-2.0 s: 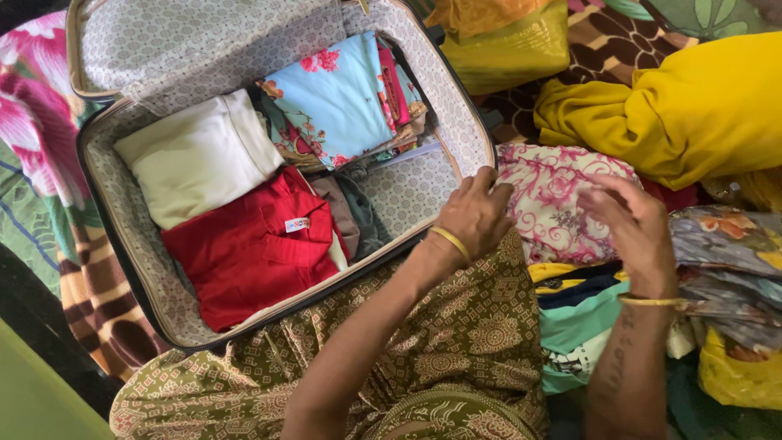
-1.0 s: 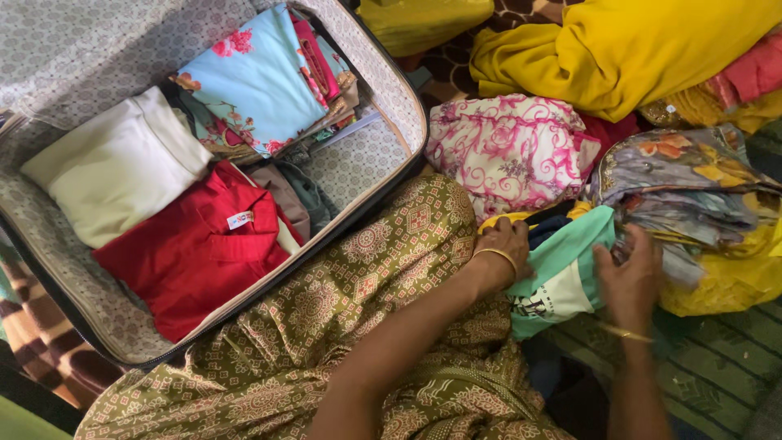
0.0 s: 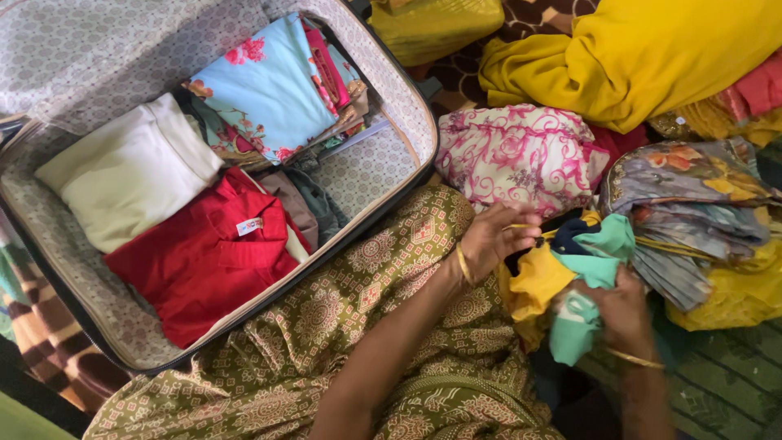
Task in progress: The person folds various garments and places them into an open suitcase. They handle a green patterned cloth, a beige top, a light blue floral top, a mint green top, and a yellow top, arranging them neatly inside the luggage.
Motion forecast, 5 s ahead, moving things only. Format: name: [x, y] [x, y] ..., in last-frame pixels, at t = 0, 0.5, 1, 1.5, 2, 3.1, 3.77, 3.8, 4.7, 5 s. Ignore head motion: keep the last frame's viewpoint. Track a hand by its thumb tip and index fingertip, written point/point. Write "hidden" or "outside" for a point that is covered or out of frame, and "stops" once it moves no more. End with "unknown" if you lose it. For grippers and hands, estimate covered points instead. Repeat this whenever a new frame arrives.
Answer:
mint green and white top folded with a navy garment: [586, 279] [589, 285] [559, 281] [546, 260] [551, 269] [497, 260] [476, 252] [477, 254] [456, 254] [434, 268]
left hand: [517, 207]/[531, 211] [532, 238]/[548, 252] [575, 305]/[552, 250] [522, 261]/[521, 258] [522, 259]/[525, 256] [437, 254]/[470, 243] [442, 259]/[467, 248] [442, 260]/[466, 248] [418, 266]/[432, 261] [429, 259]/[444, 254]
right hand: [574, 280]/[583, 253] [601, 281]/[600, 255] [566, 265]/[567, 252] [558, 302]/[539, 283] [525, 289]/[501, 279] [520, 275]/[500, 233] [485, 326]/[488, 304] [482, 330]/[484, 312] [390, 293]/[397, 267] [473, 216]/[479, 199]

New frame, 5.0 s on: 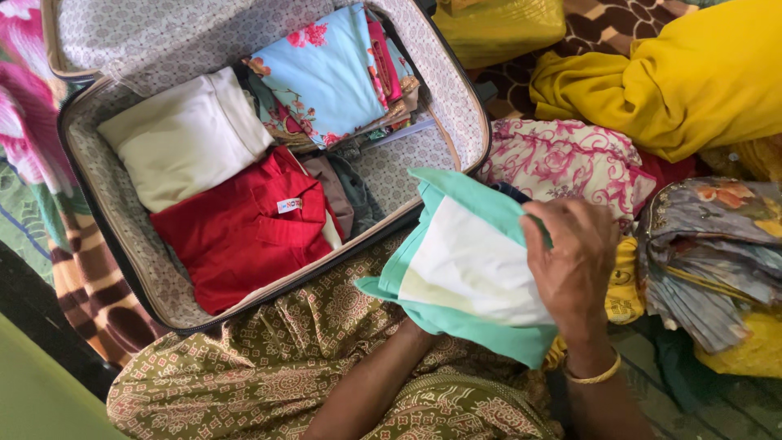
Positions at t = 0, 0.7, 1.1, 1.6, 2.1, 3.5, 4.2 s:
mint green and white top folded with a navy garment: [470, 266] [481, 258] [502, 255] [542, 262] [534, 262] [529, 253] [438, 119]
left hand: [462, 257]/[477, 255] [487, 273]/[493, 261] [470, 253]/[504, 237] [658, 369]/[653, 285] [505, 264]/[487, 241] [459, 232]/[431, 210] [366, 165]/[343, 120]
right hand: [524, 219]/[534, 202] [451, 261]/[457, 243] [515, 264]/[546, 207] [552, 260]/[520, 241] [542, 268]/[515, 250] [510, 297]/[511, 282] [533, 97]/[502, 99]

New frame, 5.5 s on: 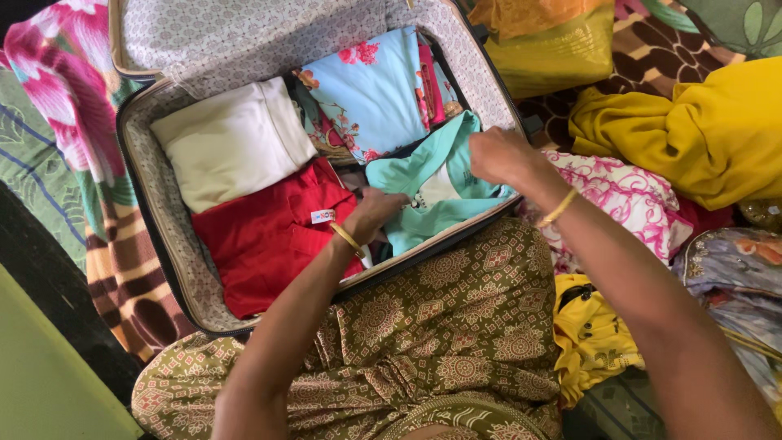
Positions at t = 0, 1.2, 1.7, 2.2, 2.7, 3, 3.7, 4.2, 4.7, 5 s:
mint green and white top folded with a navy garment: [437, 186] [437, 188] [440, 187] [439, 183] [437, 181] [426, 175] [427, 175] [432, 189] stops
left hand: [409, 197]/[380, 196] [425, 218]/[405, 170] [424, 212]/[405, 164] [428, 201]/[404, 175] [411, 194]/[406, 165] [436, 219]/[432, 219] [435, 230]/[432, 229] [412, 225]/[407, 184] [411, 237]/[407, 185] [412, 235]/[408, 188]
right hand: [483, 159]/[486, 162] [464, 159]/[438, 139] [451, 150]/[457, 148] [472, 147]/[450, 130] [472, 149]/[470, 145] [481, 181]/[481, 185] [478, 196]/[478, 192] [450, 193]/[428, 136] [472, 158]/[444, 140] [463, 159]/[446, 145]

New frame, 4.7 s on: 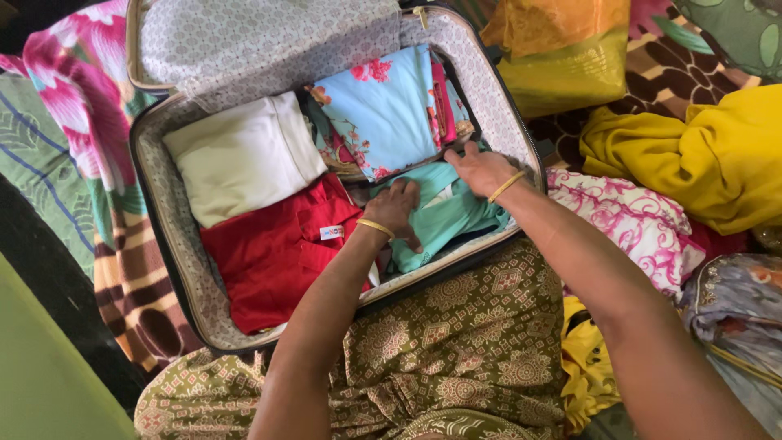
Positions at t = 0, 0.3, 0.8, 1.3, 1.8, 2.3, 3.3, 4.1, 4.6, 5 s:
mint green and white top folded with a navy garment: [442, 205] [442, 205] [439, 205] [440, 203] [441, 210] [438, 210] [450, 206] [465, 217] stops
yellow top with studs and buckle: [589, 364] [589, 364] [589, 364] [589, 364] [589, 364] [589, 364] [589, 364] [618, 365] [614, 359] [622, 359]
left hand: [416, 252]/[413, 200] [417, 250]/[414, 203] [422, 247]/[420, 222] [413, 247]/[415, 212] [405, 212]/[410, 199] [400, 246]/[405, 215] [417, 249]/[413, 215] [478, 232]/[471, 228] [556, 261]/[577, 247] [632, 412]/[627, 386]
right hand: [480, 173]/[452, 154] [470, 174]/[454, 159] [487, 207]/[479, 209] [484, 204]/[479, 205] [469, 215]/[457, 189] [475, 220]/[457, 188] [525, 203]/[512, 182] [649, 348]/[693, 330] [639, 345]/[679, 332] [643, 352]/[665, 348]

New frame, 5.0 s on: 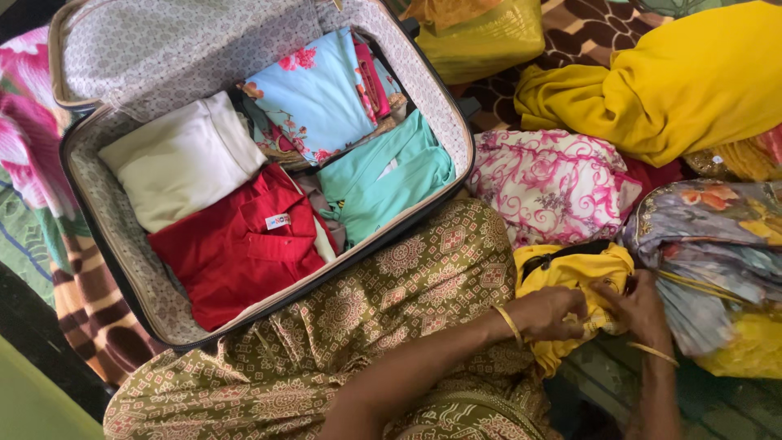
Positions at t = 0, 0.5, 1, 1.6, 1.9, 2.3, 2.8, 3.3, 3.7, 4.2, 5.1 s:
yellow top with studs and buckle: [574, 293] [580, 297] [561, 281] [573, 264] [577, 270] [539, 277] [524, 270] [491, 264] [532, 244] [571, 301] [479, 270]
left hand: [584, 337]/[581, 316] [597, 340]/[582, 290] [614, 284]/[579, 263] [577, 262]/[574, 237] [575, 260]/[577, 248] [464, 269]/[465, 257] [449, 261]/[450, 248] [452, 260]/[447, 241] [493, 262]/[494, 232] [422, 208]/[485, 228] [429, 287]/[437, 266]
right hand: [597, 285]/[619, 279] [600, 291]/[624, 285] [574, 306]/[602, 266] [467, 366]/[478, 363] [509, 298]/[510, 287] [577, 284]/[555, 275] [605, 270]/[566, 262] [543, 291]/[556, 257] [526, 258]/[559, 233] [566, 259]/[584, 222] [514, 253]/[515, 227]

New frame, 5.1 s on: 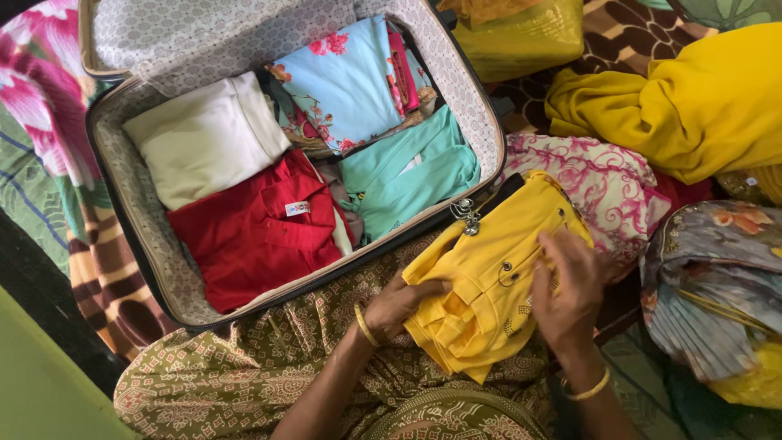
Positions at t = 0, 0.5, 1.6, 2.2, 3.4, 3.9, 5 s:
yellow top with studs and buckle: [499, 275] [510, 271] [538, 307] [435, 296] [453, 317] [452, 252] [402, 165]
left hand: [447, 288]/[455, 267] [444, 283]/[458, 279] [470, 276]/[509, 302] [432, 283]/[469, 287] [376, 303]/[369, 283] [377, 293]/[366, 250] [366, 193]/[360, 194]
right hand: [539, 261]/[543, 235] [442, 305]/[445, 301] [564, 376]/[558, 339] [588, 269]/[570, 234] [519, 310]/[506, 284] [530, 243]/[519, 196] [443, 150]/[458, 126]

